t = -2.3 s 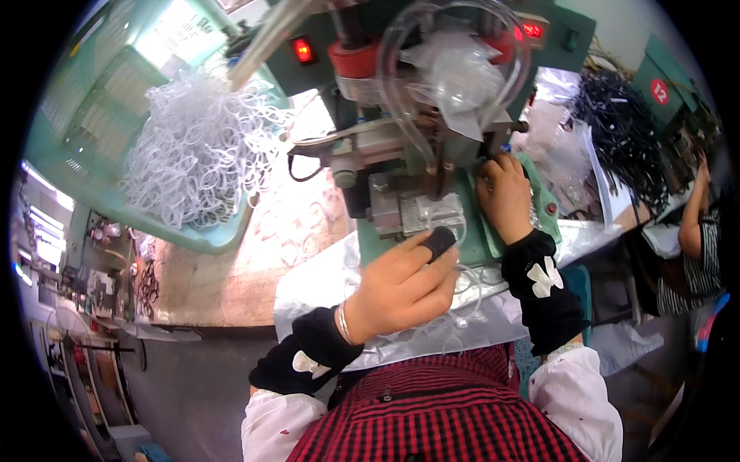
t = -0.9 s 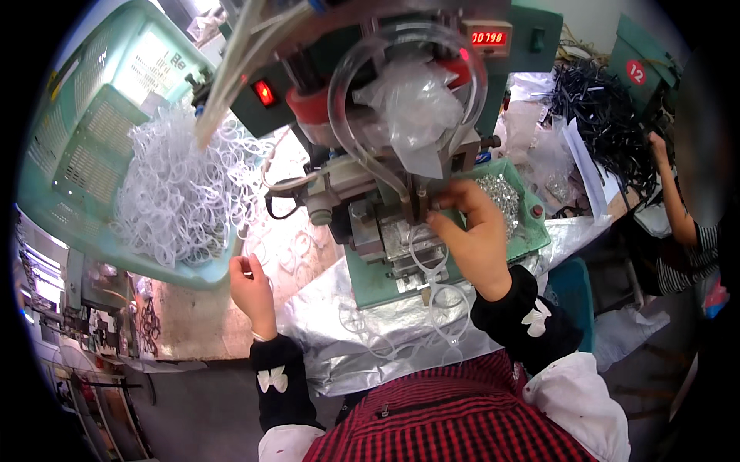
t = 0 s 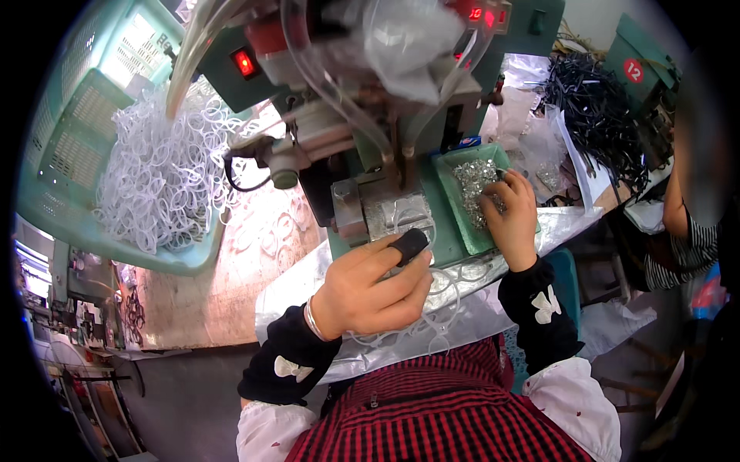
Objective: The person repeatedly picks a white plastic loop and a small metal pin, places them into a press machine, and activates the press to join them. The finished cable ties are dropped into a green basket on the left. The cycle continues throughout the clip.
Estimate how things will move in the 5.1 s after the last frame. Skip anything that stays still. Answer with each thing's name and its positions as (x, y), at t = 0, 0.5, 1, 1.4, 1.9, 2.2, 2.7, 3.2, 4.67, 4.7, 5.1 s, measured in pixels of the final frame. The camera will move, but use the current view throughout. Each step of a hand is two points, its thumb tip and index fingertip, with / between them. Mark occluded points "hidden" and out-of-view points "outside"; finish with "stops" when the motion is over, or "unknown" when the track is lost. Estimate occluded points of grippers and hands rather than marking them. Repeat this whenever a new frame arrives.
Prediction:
translucent white plastic eyeglass frame: hidden hidden hidden (251, 229) (263, 244) (246, 213) (428, 260) (441, 258) hidden hidden hidden
translucent white plastic eyeglass frame: hidden hidden hidden hidden hidden hidden hidden hidden (216, 276) (218, 299) (426, 259)
left hand: (418, 277)/(425, 279) (265, 257)/(259, 254) (256, 213)/(254, 213) (260, 233)/(256, 233) (254, 242)/(275, 231) (289, 218)/(317, 207) (413, 249)/(436, 265) (233, 262)/(229, 257) (213, 283)/(205, 269) (240, 294)/(227, 283) (418, 279)/(415, 285)
right hand: (486, 200)/(488, 191) (509, 183)/(509, 175) (516, 204)/(516, 195) (508, 226)/(510, 216) (415, 204)/(424, 165) (423, 213)/(428, 171) (492, 198)/(493, 191) (510, 179)/(507, 175) (410, 203)/(422, 159) (410, 207)/(422, 160) (489, 199)/(492, 191)

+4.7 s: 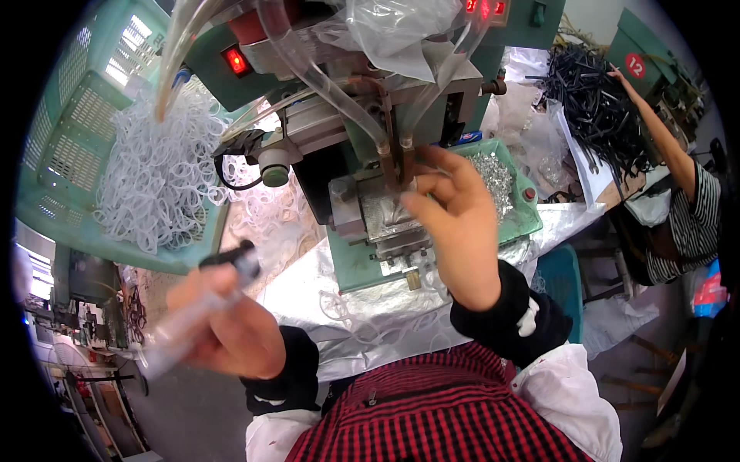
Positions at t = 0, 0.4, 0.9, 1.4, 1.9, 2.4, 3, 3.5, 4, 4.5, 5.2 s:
translucent white plastic eyeglass frame: (210, 300) (423, 255) (416, 263) (416, 263) (416, 263) (416, 263) hidden hidden hidden hidden hidden
translucent white plastic eyeglass frame: hidden hidden hidden hidden (261, 217) (233, 227) (418, 260) (417, 262) (417, 262) (417, 262) hidden
translucent white plastic eyeglass frame: hidden hidden hidden hidden hidden hidden hidden hidden hidden (239, 206) (274, 228)
left hand: (233, 294)/(220, 284) (416, 275)/(412, 282) (315, 330)/(309, 321) (265, 233)/(254, 240) (278, 225)/(287, 232) (235, 214)/(258, 187) (410, 239)/(441, 262) (285, 289)/(300, 288) (280, 220)/(280, 210) (253, 213)/(260, 214) (296, 227)/(283, 218)
right hand: (407, 202)/(418, 154) (489, 193)/(492, 185) (524, 181)/(522, 174) (486, 184)/(485, 175) (449, 199)/(453, 178) (407, 196)/(415, 158) (489, 194)/(490, 183) (513, 181)/(508, 170) (492, 187)/(488, 177) (458, 198)/(454, 174) (412, 209)/(416, 157)

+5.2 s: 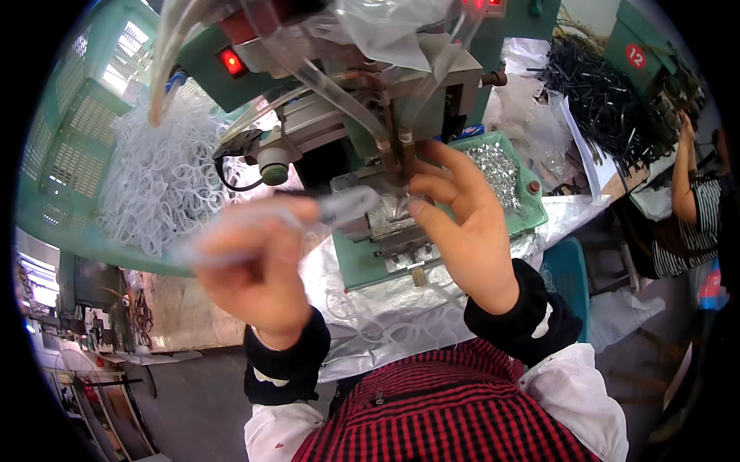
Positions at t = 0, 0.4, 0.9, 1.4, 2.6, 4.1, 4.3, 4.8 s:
translucent white plastic eyeglass frame: (277, 228) (427, 254) (419, 260) (419, 260) hidden hidden hidden hidden
translucent white plastic eyeglass frame: hidden hidden hidden hidden (361, 293) (426, 258) stops
left hand: (300, 226)/(288, 217) (424, 274)/(421, 277) (265, 302)/(260, 296) (267, 258)/(272, 248) (353, 283)/(348, 277) (256, 261)/(256, 255) (244, 251)/(247, 243) (287, 242)/(299, 245)
right hand: (417, 206)/(421, 154) (495, 186)/(496, 179) (508, 181)/(510, 175) (490, 179)/(488, 169) (430, 202)/(432, 155) (517, 183)/(517, 173) (535, 217)/(536, 207) (419, 191)/(430, 151)

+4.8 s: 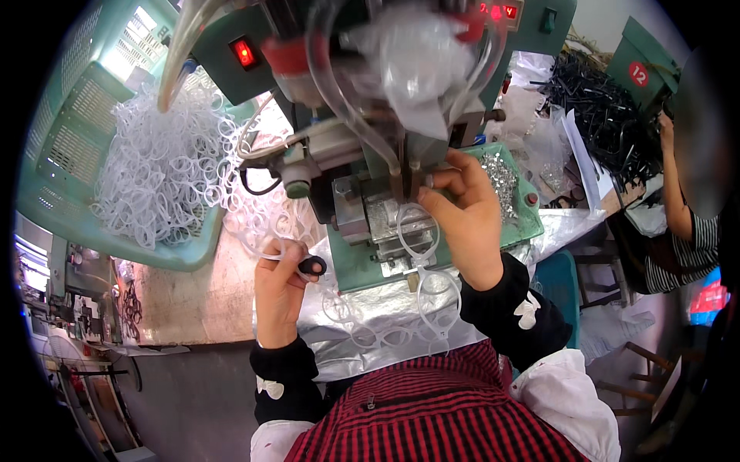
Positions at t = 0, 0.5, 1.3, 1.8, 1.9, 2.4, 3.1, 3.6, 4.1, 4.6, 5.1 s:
translucent white plastic eyeglass frame: (275, 245) (426, 268) (421, 266) (421, 266) (421, 266) (421, 266) hidden hidden hidden hidden hidden
translucent white plastic eyeglass frame: hidden hidden hidden hidden (265, 251) (268, 244) (428, 265) (422, 264) stops
translucent white plastic eyeglass frame: hidden hidden hidden hidden hidden hidden hidden hidden hidden (234, 228) (221, 217)
left hand: (282, 243)/(294, 246) (420, 247)/(457, 285) (212, 289)/(219, 289) (261, 256)/(260, 248) (262, 257)/(260, 246) (265, 245)/(266, 240) (406, 285)/(415, 283) (400, 309)/(408, 298) (263, 229)/(266, 237) (243, 246)/(226, 226) (227, 236)/(221, 230)
right hand: (418, 198)/(430, 158) (457, 202)/(458, 177) (525, 188)/(519, 178) (525, 223)/(525, 214) (534, 237)/(534, 230) (420, 200)/(433, 162) (476, 200)/(476, 183) (475, 175)/(477, 166) (489, 169)/(488, 159) (508, 223)/(509, 216) (418, 199)/(429, 161)

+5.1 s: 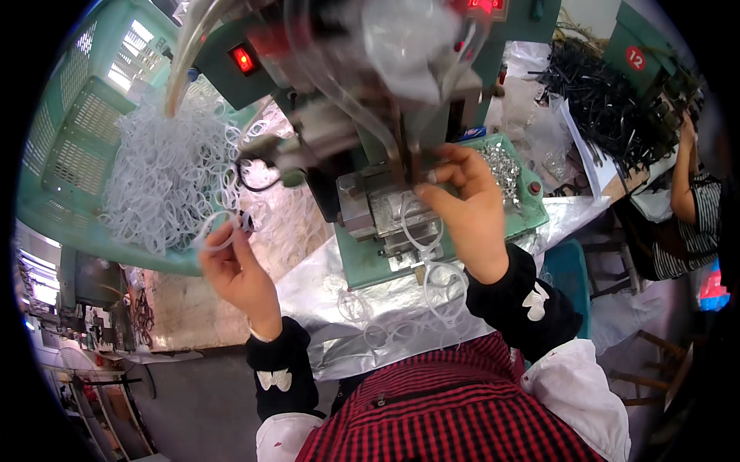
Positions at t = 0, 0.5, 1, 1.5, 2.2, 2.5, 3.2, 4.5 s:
translucent white plastic eyeglass frame: (229, 217) (435, 251) (429, 256) (427, 255) (427, 255) (427, 255) hidden hidden
translucent white plastic eyeglass frame: hidden hidden hidden hidden (245, 211) (272, 225) (432, 251) (445, 266)
left hand: (236, 236)/(230, 230) (421, 275)/(427, 275) (411, 307)/(417, 301) (266, 190)/(262, 184) (265, 225)/(262, 217) (280, 235)/(278, 232) (423, 271)/(430, 269) (251, 208)/(254, 208)
right hand: (422, 191)/(432, 153) (489, 185)/(491, 172) (490, 170)/(487, 159) (495, 162)/(492, 155) (463, 181)/(455, 166) (428, 192)/(438, 150) (497, 184)/(499, 175) (510, 200)/(511, 194)

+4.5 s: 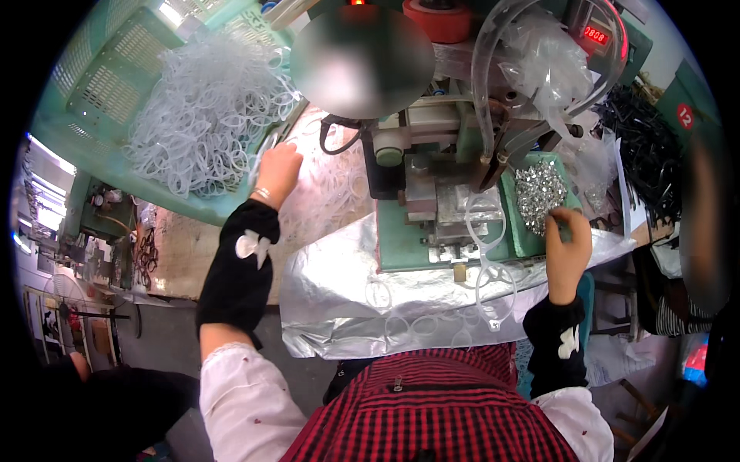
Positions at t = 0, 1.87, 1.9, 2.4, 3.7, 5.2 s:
translucent white plastic eyeglass frame: hidden (290, 207) (284, 207) (316, 189) (348, 138) (478, 237)
left hand: (290, 165)/(294, 167) (289, 204)/(294, 193) (281, 200)/(286, 189) (354, 211)/(354, 189) (371, 137)/(361, 119) (410, 332)/(422, 329)
right hand: (554, 220)/(557, 214) (544, 194)/(549, 185) (547, 194)/(550, 186) (551, 209)/(551, 196) (481, 188)/(501, 149) (545, 193)/(545, 187)

